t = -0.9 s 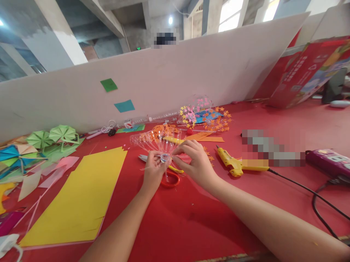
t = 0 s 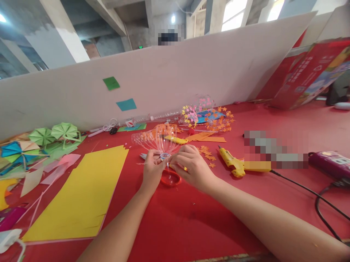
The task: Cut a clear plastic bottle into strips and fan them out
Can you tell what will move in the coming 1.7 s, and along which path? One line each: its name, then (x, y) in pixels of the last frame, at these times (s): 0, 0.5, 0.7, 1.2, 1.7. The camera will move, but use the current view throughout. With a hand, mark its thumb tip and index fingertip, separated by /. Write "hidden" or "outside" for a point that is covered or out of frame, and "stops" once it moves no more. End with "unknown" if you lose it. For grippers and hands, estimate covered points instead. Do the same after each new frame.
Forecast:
right hand: (172, 163)/(172, 169) (176, 156)/(174, 161) (186, 153)/(179, 155) (191, 151)/(181, 155) (176, 155)/(173, 156)

